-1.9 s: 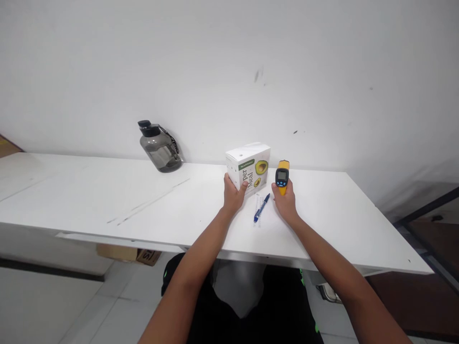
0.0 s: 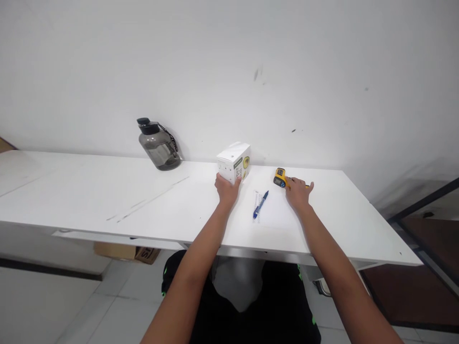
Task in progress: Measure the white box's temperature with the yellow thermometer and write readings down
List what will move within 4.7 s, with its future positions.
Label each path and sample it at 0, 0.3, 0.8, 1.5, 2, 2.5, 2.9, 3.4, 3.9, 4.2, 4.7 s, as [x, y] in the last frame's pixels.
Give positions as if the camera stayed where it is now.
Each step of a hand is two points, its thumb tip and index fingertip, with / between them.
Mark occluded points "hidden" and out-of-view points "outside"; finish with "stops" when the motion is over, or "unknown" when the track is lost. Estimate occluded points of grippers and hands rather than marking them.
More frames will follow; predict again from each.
blue pen: [261, 204] [261, 204] [258, 195] [279, 189] [267, 191] [263, 191] stops
left hand: [239, 178]/[221, 171] [236, 175]/[212, 166] [235, 177]/[228, 169] [260, 199]/[259, 196] [257, 196]/[255, 194] stops
right hand: [290, 186]/[285, 179] [283, 188]/[276, 180] [271, 190]/[265, 190] [269, 191]/[274, 190] [260, 197]/[263, 200] stops

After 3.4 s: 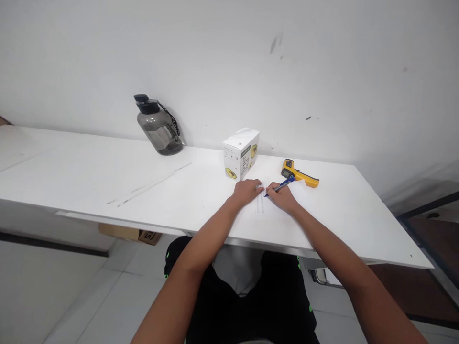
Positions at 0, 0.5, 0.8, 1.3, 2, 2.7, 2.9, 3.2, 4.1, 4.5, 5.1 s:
white box with avocado print: [241, 154] [241, 154] [241, 154] [241, 154] [241, 154] [242, 149] [242, 150] [241, 149] [239, 154] [244, 146] [253, 151]
yellow infrared thermometer: [298, 174] [298, 174] [298, 174] [298, 174] [298, 174] [298, 174] [298, 174] [292, 170] [316, 161] [299, 168] [276, 176]
blue pen: [280, 186] [281, 186] [282, 186] [281, 186] [288, 190] [266, 188] [265, 189] [264, 184] stops
left hand: [262, 188]/[260, 186] [262, 188]/[260, 186] [262, 188]/[260, 186] [262, 188]/[260, 185] [262, 187]/[260, 184] [247, 166]/[228, 152] [247, 166]/[222, 152] [246, 167]/[224, 156] [244, 164]/[227, 158] [245, 162]/[230, 155] [254, 166]/[240, 158]
right hand: [268, 190]/[269, 195] [268, 188]/[269, 193] [268, 188]/[269, 194] [269, 188]/[270, 194] [270, 184]/[270, 186] [275, 185]/[270, 179] [276, 184]/[271, 177] [289, 178]/[295, 167] [313, 166]/[307, 166] [285, 175]/[293, 170] [267, 189]/[269, 185]

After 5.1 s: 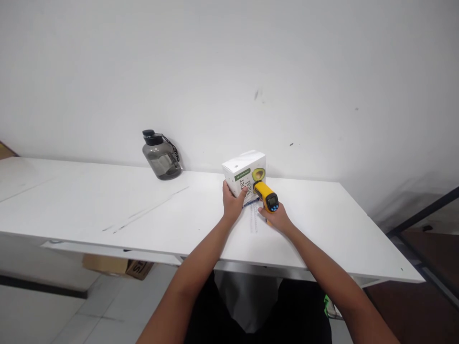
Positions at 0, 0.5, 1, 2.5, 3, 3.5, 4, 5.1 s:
white box with avocado print: [245, 174] [251, 175] [252, 175] [238, 174] [238, 175] [234, 174] [235, 178] [235, 178]
yellow infrared thermometer: [267, 195] [267, 196] [268, 197] [284, 187] [284, 187] [297, 185] [299, 189] [301, 199]
blue pen: [251, 202] [251, 202] [251, 202] [251, 202] [251, 202] [251, 202] [261, 198] [262, 196]
left hand: [246, 187]/[234, 179] [250, 192]/[238, 180] [250, 192]/[238, 180] [242, 187]/[225, 180] [242, 188]/[225, 181] [238, 187]/[216, 178] [262, 208]/[263, 203] [256, 202]/[259, 190]
right hand: [259, 208]/[262, 204] [259, 209]/[261, 205] [259, 210]/[260, 204] [274, 194]/[279, 194] [275, 194]/[281, 191] [291, 195]/[300, 186] [293, 197]/[303, 191] [270, 204]/[265, 193]

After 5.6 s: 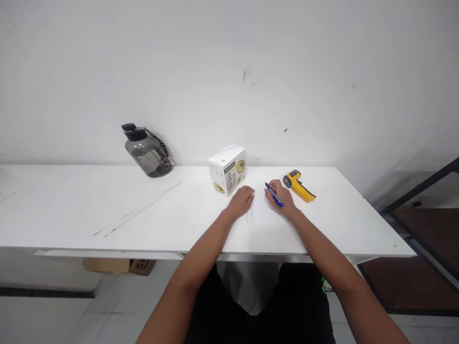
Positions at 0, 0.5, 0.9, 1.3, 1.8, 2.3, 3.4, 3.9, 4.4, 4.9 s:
blue pen: [274, 195] [267, 202] [266, 199] [264, 198] [263, 198] [264, 199] [262, 199] [262, 199] [273, 198] [271, 195]
right hand: [266, 190]/[266, 185] [253, 201]/[255, 199] [254, 200]/[255, 204] [254, 200]/[255, 203] [254, 200]/[255, 203] [254, 200]/[255, 203] [255, 200]/[256, 203] [255, 201]/[256, 203] [260, 191]/[262, 194] [271, 190]/[266, 182]

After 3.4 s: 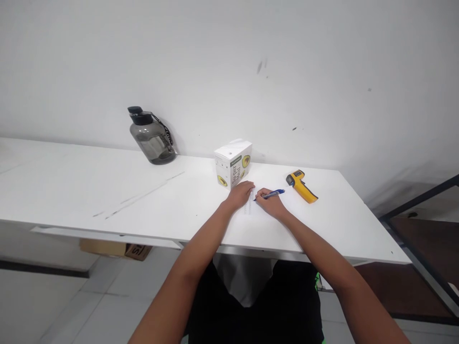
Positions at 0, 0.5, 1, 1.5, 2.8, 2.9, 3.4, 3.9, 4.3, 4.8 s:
yellow infrared thermometer: [301, 186] [301, 186] [301, 186] [301, 186] [310, 184] [314, 184] [310, 182] [307, 183] [316, 177] [308, 167]
blue pen: [270, 195] [270, 195] [278, 194] [274, 192] [260, 201] stops
left hand: [250, 189]/[255, 188] [250, 189]/[256, 188] [250, 189]/[255, 188] [249, 189]/[255, 188] [249, 190]/[255, 189] [249, 190]/[255, 189] [249, 190]/[255, 189] [247, 178]/[242, 170] [238, 176]/[215, 166] [243, 176]/[225, 171]
right hand: [257, 196]/[258, 199] [257, 197]/[258, 199] [263, 188]/[264, 190] [273, 188]/[269, 179] [288, 186]/[291, 175] [291, 187]/[296, 176] [308, 192]/[313, 183] [299, 188]/[309, 187] [310, 170]/[309, 178] [294, 175]/[302, 170]

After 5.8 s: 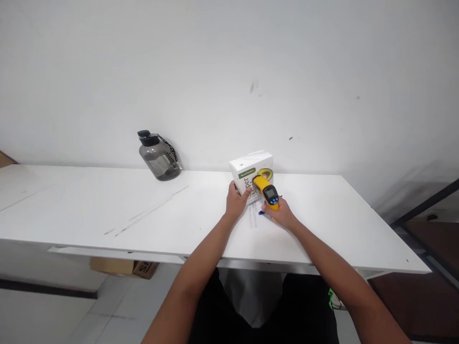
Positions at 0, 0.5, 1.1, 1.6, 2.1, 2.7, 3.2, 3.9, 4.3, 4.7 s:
white box with avocado print: [250, 174] [251, 174] [251, 175] [245, 175] [239, 174] [239, 174] [240, 174] [243, 173] stops
yellow infrared thermometer: [267, 191] [266, 191] [266, 191] [273, 187] [280, 184] [278, 184] [276, 185] [276, 185] [275, 185] [292, 179]
left hand: [249, 187]/[241, 182] [249, 186]/[241, 182] [249, 186]/[242, 182] [246, 185]/[232, 182] stops
right hand: [261, 207]/[267, 205] [262, 206]/[265, 203] [261, 206]/[263, 202] [265, 198]/[269, 194] [270, 192]/[275, 192] [270, 193]/[274, 192] [270, 193]/[273, 192] [269, 194]/[272, 191] [269, 194]/[272, 190] [285, 186]/[295, 181]

